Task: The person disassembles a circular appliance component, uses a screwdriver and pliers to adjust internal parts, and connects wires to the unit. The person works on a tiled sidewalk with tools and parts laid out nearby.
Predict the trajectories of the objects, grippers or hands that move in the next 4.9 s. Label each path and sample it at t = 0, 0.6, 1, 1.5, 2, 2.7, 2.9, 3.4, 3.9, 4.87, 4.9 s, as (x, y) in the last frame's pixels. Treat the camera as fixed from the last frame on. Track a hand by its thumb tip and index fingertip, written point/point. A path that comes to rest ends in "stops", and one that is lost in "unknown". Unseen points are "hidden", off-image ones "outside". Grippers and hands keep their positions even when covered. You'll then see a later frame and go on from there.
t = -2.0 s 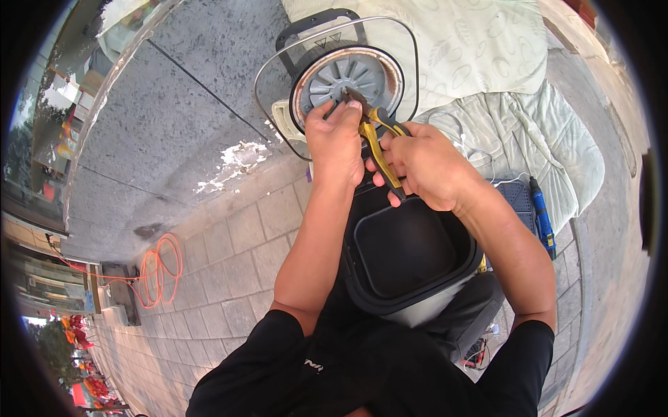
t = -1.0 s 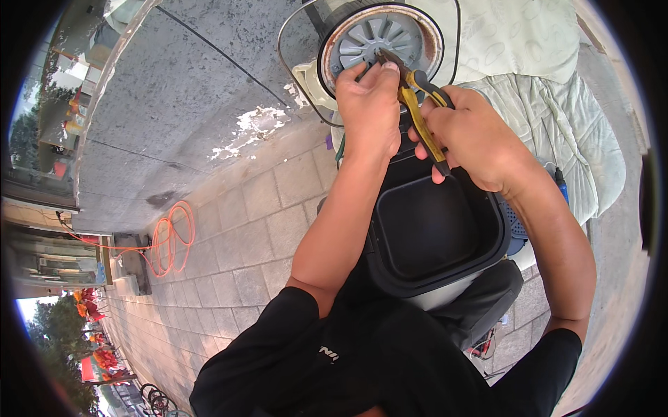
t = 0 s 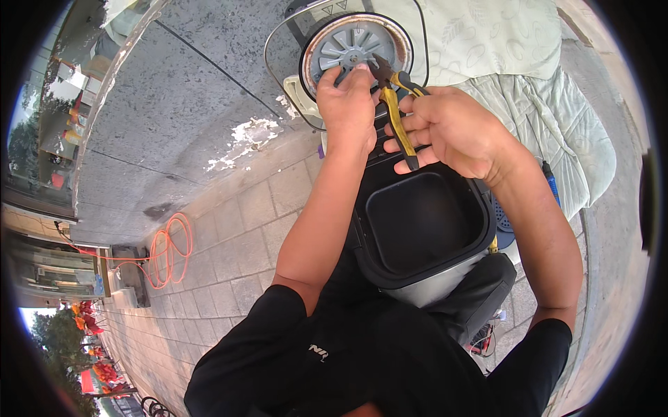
yellow and black pliers: (395, 96) (557, 191) (539, 205) hidden hidden hidden hidden hidden hidden hidden hidden
air fryer glass lid with round fan housing: (354, 58) (353, 62) (353, 62) (353, 64) (362, 65) (364, 64) (363, 63) (365, 62) (375, 61) stops
left hand: (363, 67)/(343, 69) (330, 101)/(321, 80) (268, 123)/(264, 114) (279, 108)/(285, 92) (288, 119)/(302, 100) (287, 112)/(301, 93) (286, 112)/(301, 93) (295, 104)/(298, 85) (347, 88)/(300, 70) (345, 89)/(306, 73) (344, 89)/(306, 73)
right hand: (406, 109)/(393, 120) (552, 214)/(549, 210) (536, 225)/(541, 218) (500, 145)/(499, 129) (405, 98)/(399, 83) (394, 87)/(384, 59) (402, 97)/(400, 85) (396, 108)/(397, 109) (402, 94)/(399, 81) (387, 69)/(396, 29) (387, 69)/(396, 29)

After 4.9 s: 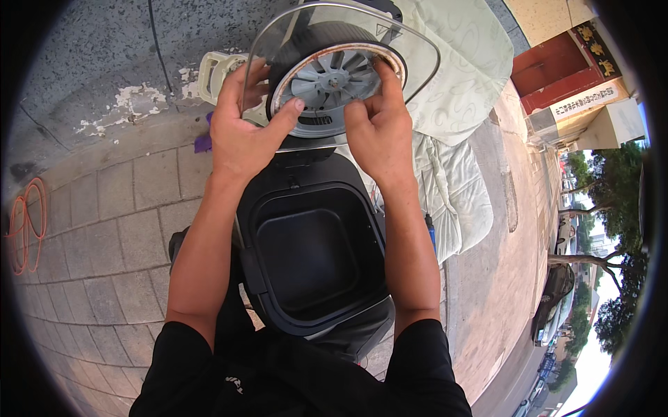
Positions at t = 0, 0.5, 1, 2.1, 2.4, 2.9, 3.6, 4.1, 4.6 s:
right hand: (356, 105)/(383, 68) (357, 103)/(376, 69) (356, 109)/(375, 69) (356, 115)/(359, 116) (354, 117)/(356, 116) (353, 117)/(355, 117) (361, 122)/(360, 106) (353, 124)/(354, 121) (355, 124)/(350, 118)

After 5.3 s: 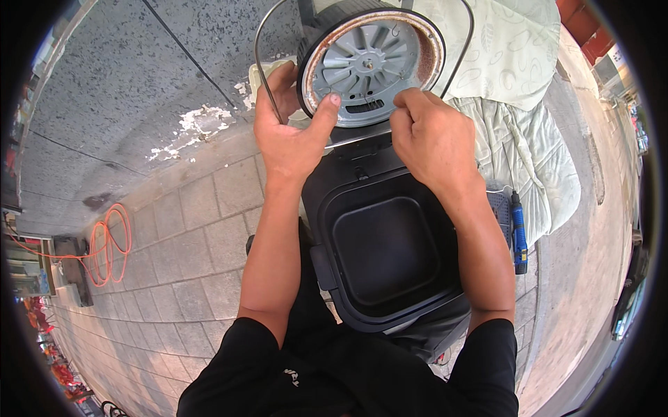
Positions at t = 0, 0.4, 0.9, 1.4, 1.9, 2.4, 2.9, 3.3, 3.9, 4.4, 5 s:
left hand: (335, 97)/(288, 67) (336, 97)/(289, 67) (336, 97)/(289, 66) (336, 101)/(293, 64) (337, 102)/(300, 67) (287, 98)/(291, 87) (279, 94)/(288, 89) (286, 99)/(293, 96) (299, 95)/(290, 80) (293, 90)/(293, 82) (281, 106)/(283, 95)
right hand: (404, 108)/(409, 111) (404, 109)/(407, 108) (407, 108)/(407, 105) (436, 117)/(428, 113) (433, 101)/(438, 95) (461, 63)/(458, 60) (460, 62)/(454, 60) (458, 71)/(455, 63) (458, 78)/(457, 65) (470, 113)/(465, 99) (496, 194)/(495, 180)

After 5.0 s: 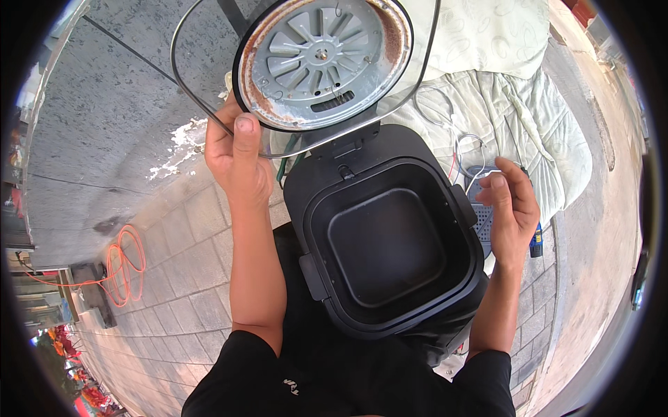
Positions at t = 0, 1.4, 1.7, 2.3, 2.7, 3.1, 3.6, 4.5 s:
air fryer glass lid with round fan housing: (320, 57) (321, 44) (317, 49) (318, 47) (321, 49) (321, 54) (320, 56) (325, 56)
left hand: (238, 118)/(244, 104) (242, 155)/(234, 106) (252, 150)/(232, 111) (247, 149)/(241, 114) (255, 148)/(234, 107) (265, 127)/(246, 106) (250, 107)/(228, 88) (225, 209)/(210, 194)
right hand: (498, 177)/(497, 161) (507, 215)/(498, 210) (508, 219)/(500, 214) (505, 215)/(497, 210) (502, 212)/(494, 208) (495, 202)/(486, 198) (532, 233)/(515, 228) (501, 224)/(498, 221)

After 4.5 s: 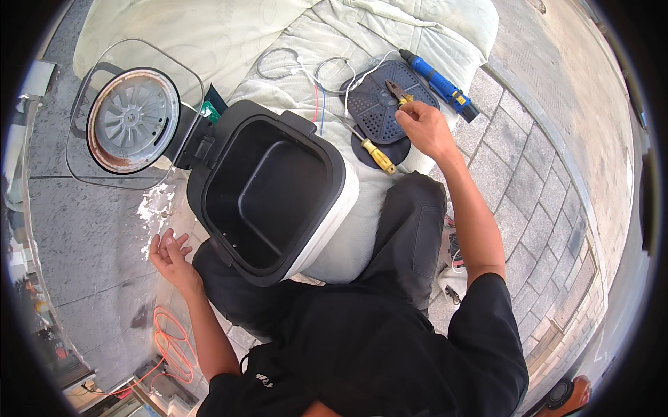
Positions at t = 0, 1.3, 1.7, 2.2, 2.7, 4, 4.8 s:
ring heating tube with red and blue wires: (279, 64) (300, 47) (260, 251) (222, 260) (261, 253) (263, 232) (276, 212)
left hand: (168, 239)/(159, 235) (196, 227)/(187, 223) (253, 255)/(193, 221) (208, 255)/(212, 232) (201, 236)/(206, 219) (198, 201)/(204, 192) (188, 172)/(196, 166)
right hand: (400, 114)/(403, 112) (322, 22)/(330, 17) (276, 199)/(229, 200) (231, 294)/(196, 302) (242, 245)/(233, 226) (228, 225)/(239, 214) (231, 195)/(239, 181)

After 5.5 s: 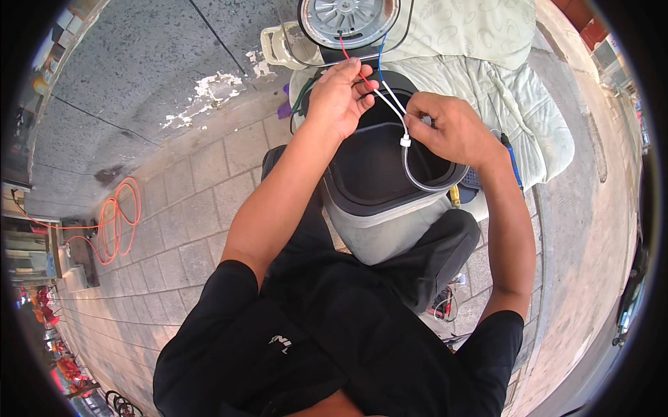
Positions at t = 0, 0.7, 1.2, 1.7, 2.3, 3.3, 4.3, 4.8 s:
ring heating tube with red and blue wires: (420, 162) (437, 139) (421, 157) (435, 148) (438, 149) (437, 146) (439, 145) (433, 141)
left hand: (354, 60)/(359, 64) (360, 55)/(364, 62) (352, 55)/(351, 63) (352, 54)/(355, 61) (358, 52)/(358, 59) (359, 52)/(359, 58) (360, 50)/(360, 56) (358, 46)/(359, 53)
right hand: (414, 120)/(416, 119) (425, 102)/(429, 107) (401, 92)/(398, 100) (412, 86)/(403, 89) (408, 80)/(398, 80) (414, 85)/(403, 86) (415, 79)/(403, 81) (408, 76)/(398, 81)

